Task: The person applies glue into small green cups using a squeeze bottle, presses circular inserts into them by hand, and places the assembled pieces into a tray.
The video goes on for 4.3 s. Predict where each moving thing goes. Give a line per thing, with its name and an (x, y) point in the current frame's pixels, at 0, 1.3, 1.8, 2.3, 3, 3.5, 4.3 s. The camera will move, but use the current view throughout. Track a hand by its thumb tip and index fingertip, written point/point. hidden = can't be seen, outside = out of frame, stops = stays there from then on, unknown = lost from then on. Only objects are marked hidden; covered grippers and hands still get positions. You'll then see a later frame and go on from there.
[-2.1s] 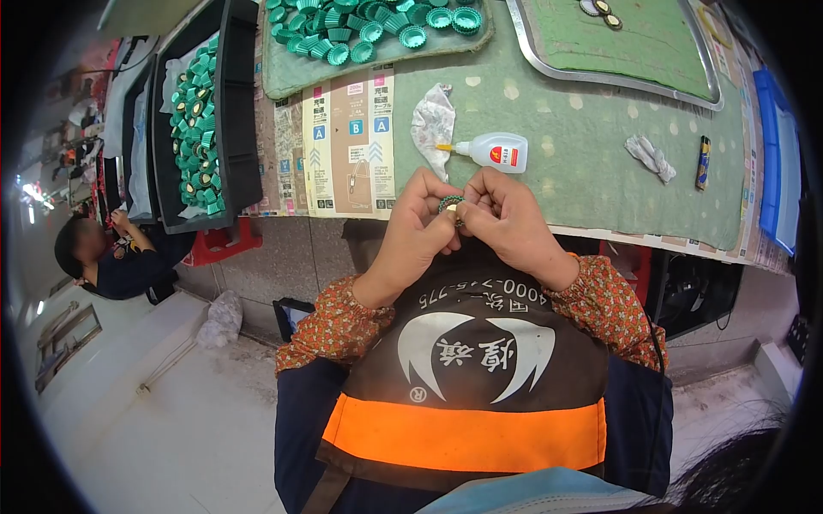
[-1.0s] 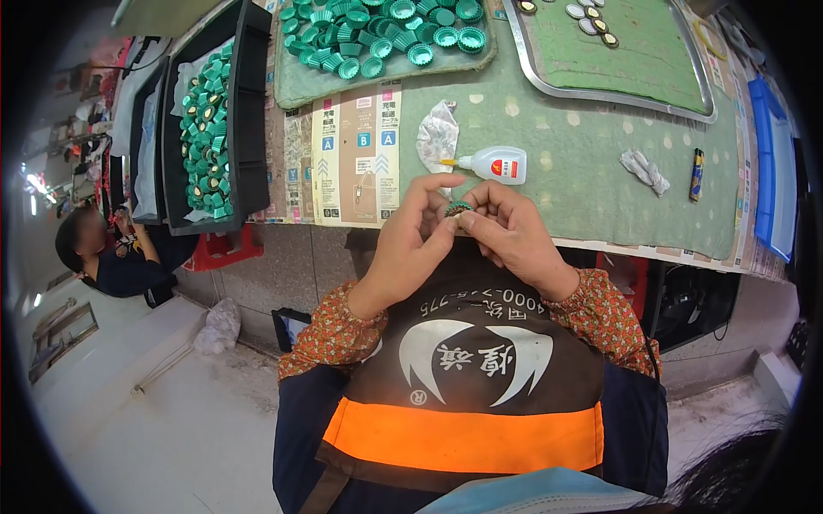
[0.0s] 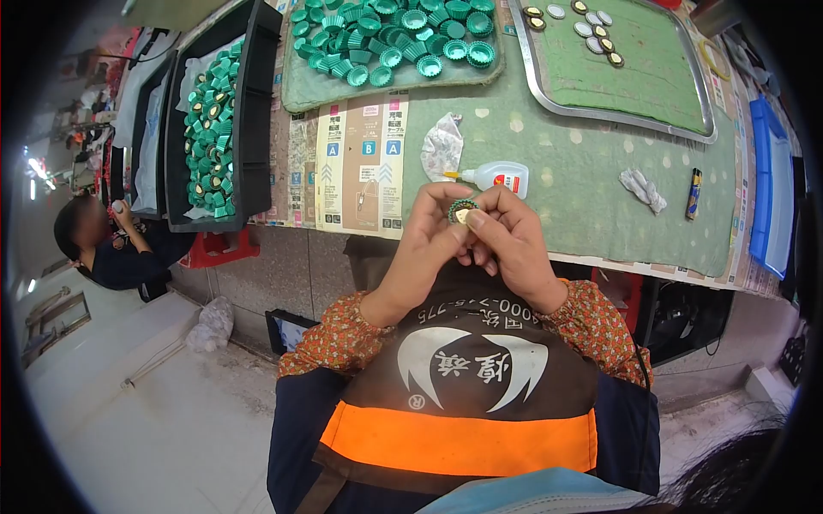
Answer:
white glue squeeze bottle: (500, 177) (494, 179) (475, 183) (495, 176) (485, 196) (461, 221) (496, 252)
small green fluted cup: (358, 76) (358, 76) (359, 91) (361, 108) (453, 205) (442, 204) (426, 203)
left hand: (463, 226)/(465, 196) (298, 127)/(294, 111) (355, 76)/(358, 59) (359, 113)/(360, 101) (451, 207)/(456, 189) (448, 228)/(456, 203) (410, 209)/(432, 180)
right hand: (474, 213)/(473, 218) (501, 208)/(501, 188) (497, 199)/(490, 166) (492, 202)/(503, 171) (482, 224)/(490, 178) (470, 247)/(474, 196) (470, 264)/(481, 230)

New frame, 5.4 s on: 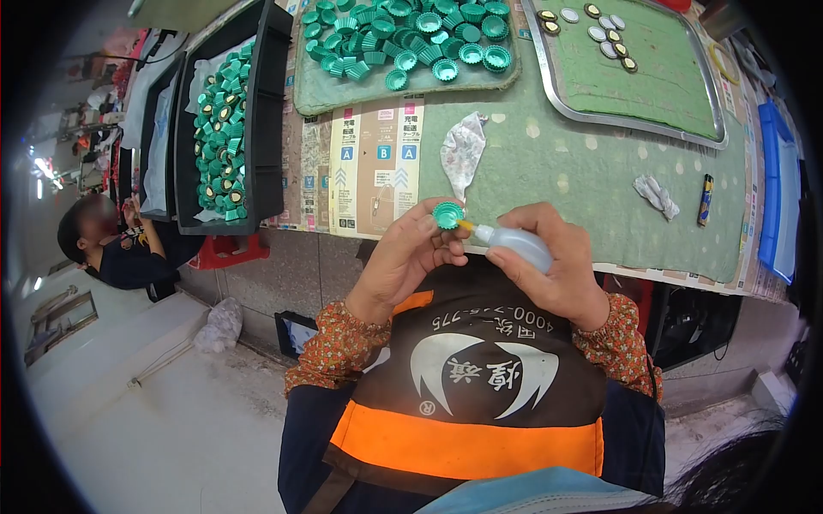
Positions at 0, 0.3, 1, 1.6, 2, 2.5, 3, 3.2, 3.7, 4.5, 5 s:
white glue squeeze bottle: (518, 247) (528, 213) (506, 178) (514, 176) stops
small green fluted cup: (447, 216) (420, 202) (409, 187) (419, 191) (417, 193) (434, 195) (447, 208) (449, 212) (455, 223) (464, 230) (468, 232)
round brown and gold insert: (550, 27) (550, 27) (550, 27) (549, 22) (558, 79) (560, 173) (561, 172) (555, 179) (469, 229) (472, 233) (474, 236)
left hand: (429, 215)/(456, 203) (404, 207)/(421, 192) (408, 205)/(402, 169) (414, 206)/(415, 174) (404, 199)/(419, 183) (419, 198)/(438, 182) (433, 215)/(449, 189) (432, 217)/(453, 193) (444, 227)/(462, 204) (453, 234)/(470, 211) (462, 243)/(474, 214)
right hand: (497, 255)/(508, 226) (514, 220)/(523, 195) (514, 179)/(519, 158) (553, 33)/(549, 18) (567, 38)/(567, 29) (573, 190)/(567, 172) (567, 188)/(572, 161) (557, 198)/(562, 170) (482, 249)/(476, 212) unknown

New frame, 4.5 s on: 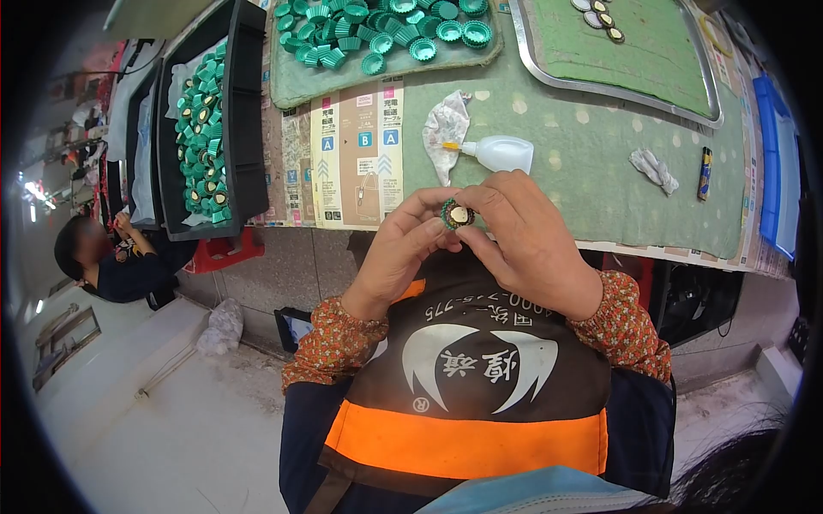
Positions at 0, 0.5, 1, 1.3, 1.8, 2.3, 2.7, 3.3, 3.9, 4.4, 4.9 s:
white glue squeeze bottle: (503, 154) (503, 154) (503, 154) (503, 154) (503, 154) (503, 154) (503, 154) (492, 155) (520, 142) (506, 161) (501, 185)
small green fluted cup: (451, 215) (455, 216) (452, 222) (452, 224) (452, 227) (453, 229) (228, 168) hidden hidden hidden hidden
round brown and gold insert: (460, 218) (464, 220) (453, 226) (452, 228) (451, 231) (452, 232) (229, 170) hidden hidden hidden hidden
left hand: (440, 220)/(457, 194) (450, 229)/(461, 198) (452, 224)/(452, 207) (451, 225)/(448, 210) (453, 231)/(450, 214) (458, 235)/(453, 215) (225, 168)/(221, 156) (316, 72)/(309, 58) (340, 99)/(322, 92) (467, 225)/(455, 205) (454, 224)/(461, 198)

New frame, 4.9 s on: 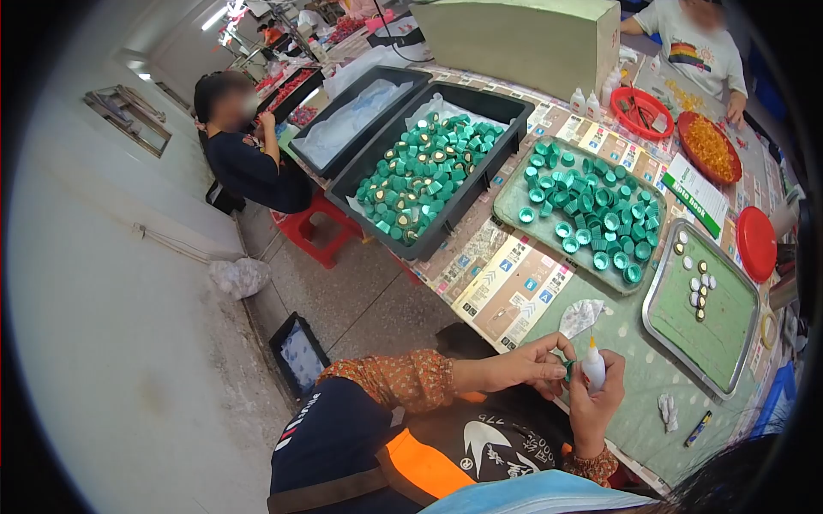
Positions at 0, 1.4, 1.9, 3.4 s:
white glue squeeze bottle: (593, 368) (569, 400) (569, 400) (608, 353)
small green fluted cup: (568, 369) (548, 357) (545, 360) (547, 330)
left hand: (563, 370)/(570, 360) (542, 355)/(557, 347) (540, 355)/(552, 352) (543, 343)/(554, 318)
right hand: (578, 367)/(595, 358) (557, 398)/(574, 384) (557, 398)/(574, 386) (659, 332)/(671, 321)

